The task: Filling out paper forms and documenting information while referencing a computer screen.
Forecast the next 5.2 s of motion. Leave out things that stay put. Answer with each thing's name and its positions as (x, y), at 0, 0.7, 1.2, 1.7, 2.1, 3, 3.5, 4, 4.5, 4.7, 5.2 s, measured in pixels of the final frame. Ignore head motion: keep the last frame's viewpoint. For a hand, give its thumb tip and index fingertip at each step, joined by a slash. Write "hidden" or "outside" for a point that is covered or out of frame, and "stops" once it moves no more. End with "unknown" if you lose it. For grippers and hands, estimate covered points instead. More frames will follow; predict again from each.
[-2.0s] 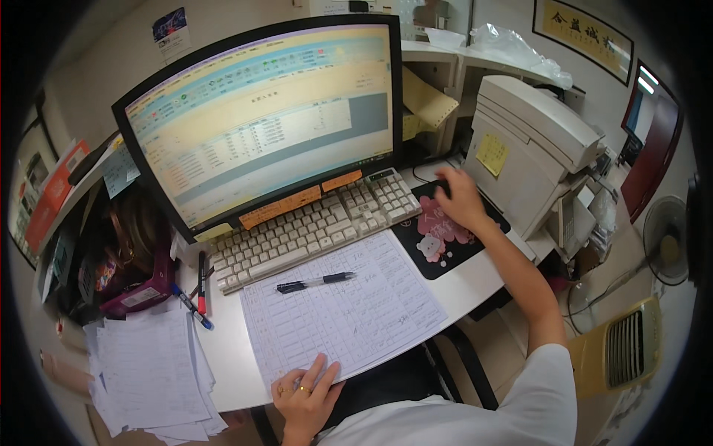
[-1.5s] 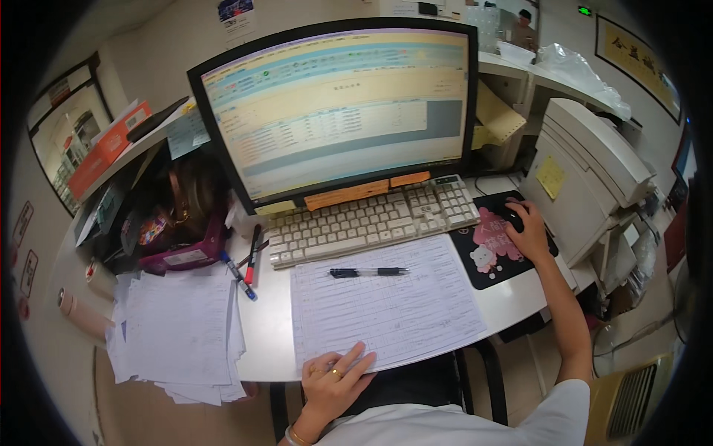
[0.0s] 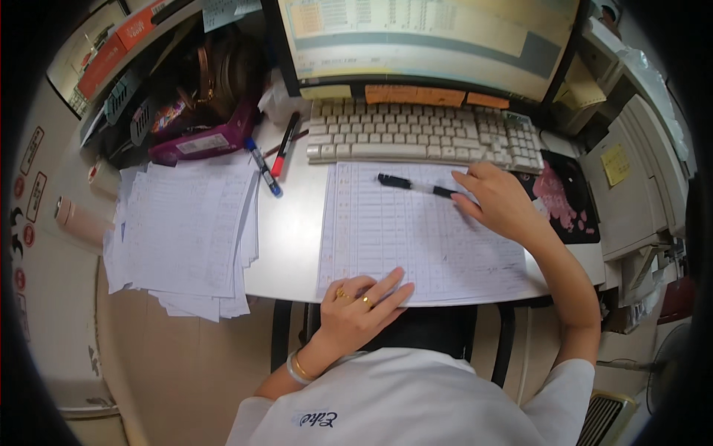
black and clear pen: (423, 187) (392, 200) (391, 223) (392, 207) (408, 212) (404, 217) stops
left hand: (394, 306)/(404, 287) (395, 312)/(407, 291) (395, 310)/(406, 291) (386, 314)/(396, 300) (373, 316)/(375, 303) (374, 312)/(375, 302) (371, 313)/(372, 302) (373, 312)/(371, 302) (371, 313)/(371, 304) (371, 312)/(371, 303) (364, 314)/(363, 304)
right hand: (456, 196)/(460, 187) (349, 237)/(372, 234) (349, 260)/(373, 252) (355, 247)/(375, 244) (442, 210)/(455, 200) (536, 154)/(533, 150) (532, 152)/(530, 147) (534, 157)/(531, 155) (532, 159)/(528, 155) (534, 164)/(530, 160) (524, 156)/(522, 151)

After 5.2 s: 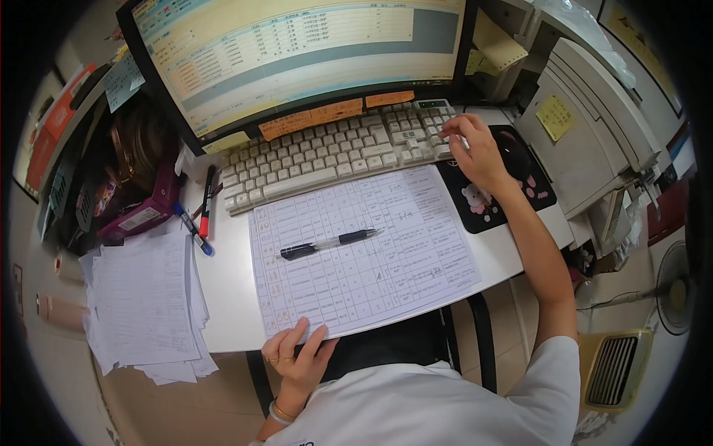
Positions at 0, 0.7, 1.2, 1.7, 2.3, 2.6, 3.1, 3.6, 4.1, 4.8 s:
black computer mouse: (514, 155) (514, 155) (486, 137) (514, 152) (514, 153) (512, 152) (513, 151) (522, 148) (511, 155) (511, 155)
right hand: (451, 137)/(447, 132) (460, 143)/(460, 141) (475, 139)/(475, 119) (506, 159)/(505, 138) (505, 158)/(504, 138) (505, 159)/(504, 138) (504, 159)/(504, 138) (509, 149)/(508, 126) outside (472, 268)/(428, 243)

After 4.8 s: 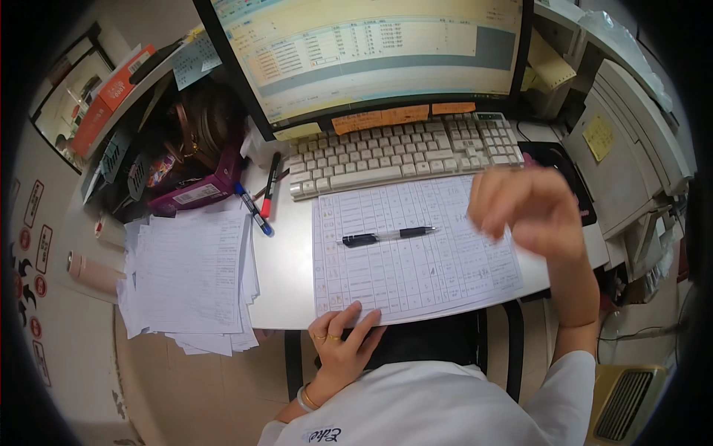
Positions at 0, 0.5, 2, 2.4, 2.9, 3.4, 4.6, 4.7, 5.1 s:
right hand: (516, 257)/(484, 230) outside (529, 352)/(518, 313) (431, 183)/(441, 188) (427, 205)/(433, 208) (426, 209)/(431, 212) (396, 150)/(383, 140) (389, 151)/(378, 142) (385, 158)/(370, 146)

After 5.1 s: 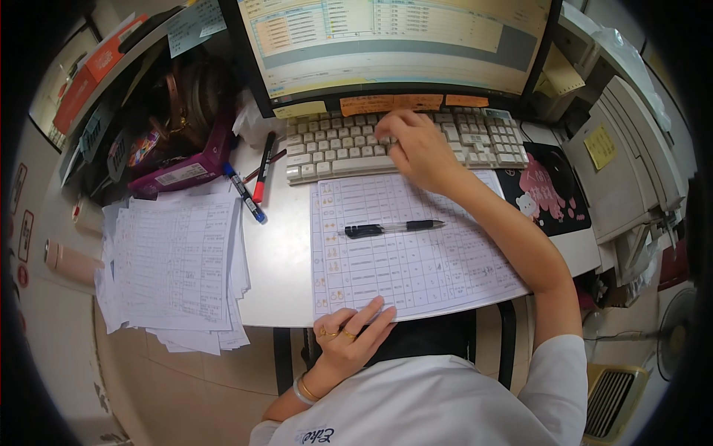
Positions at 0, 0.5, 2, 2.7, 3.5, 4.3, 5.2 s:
black computer mouse: (560, 174) (560, 174) (560, 174) (560, 174) (541, 152) (551, 168) (552, 170)
left hand: (384, 324)/(387, 311) (384, 324)/(385, 312) (381, 323)/(382, 315) (372, 323)/(372, 314) stops
right hand: (393, 146)/(379, 133) (389, 147)/(373, 132) (517, 146)/(514, 134) (516, 147)/(514, 142) (526, 146)/(527, 139) (544, 173)/(549, 155) (545, 173)/(549, 155)

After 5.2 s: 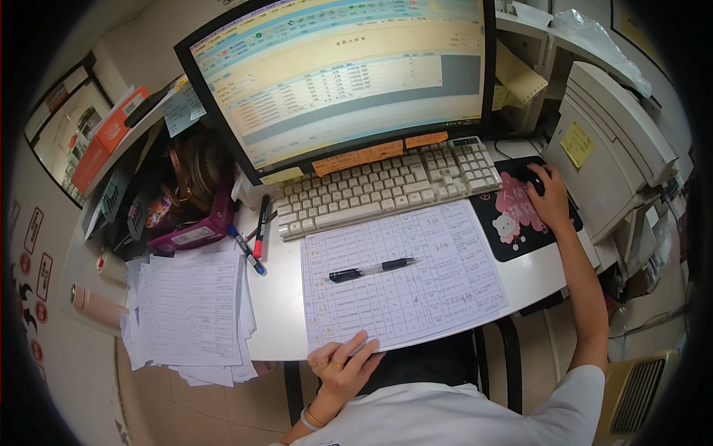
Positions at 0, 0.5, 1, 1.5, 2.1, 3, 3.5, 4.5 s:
left hand: (375, 355)/(370, 346) (357, 329)/(354, 300) (350, 244)/(333, 210) (346, 233)/(324, 209) (345, 234)/(323, 209) (385, 358)/(385, 345) (381, 353)/(385, 342) (379, 354)/(385, 344)

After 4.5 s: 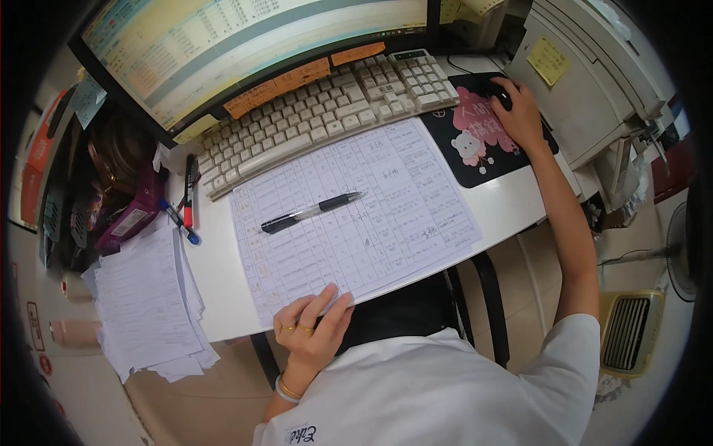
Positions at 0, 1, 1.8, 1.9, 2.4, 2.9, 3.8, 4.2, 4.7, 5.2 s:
black and clear pen: (311, 212) (311, 212) (311, 212) (311, 212) (308, 210) (312, 247) (308, 221) (318, 207) (315, 217) (315, 217)
left hand: (340, 307)/(343, 296) (345, 304)/(346, 295) (348, 300)/(349, 292) (350, 303)/(351, 294) (344, 301)/(348, 294) (339, 320)/(343, 301) (332, 325)/(336, 315) (327, 323)/(336, 315) (317, 327)/(326, 321) (329, 324)/(333, 316)
right hand: (491, 98)/(492, 80) (489, 93)/(489, 73) (495, 106)/(492, 84) (496, 107)/(493, 85) (363, 205)/(345, 187) (283, 285)/(288, 274) (285, 270)/(304, 262) (345, 205)/(363, 178) (442, 83)/(439, 84) (446, 78)/(443, 80)

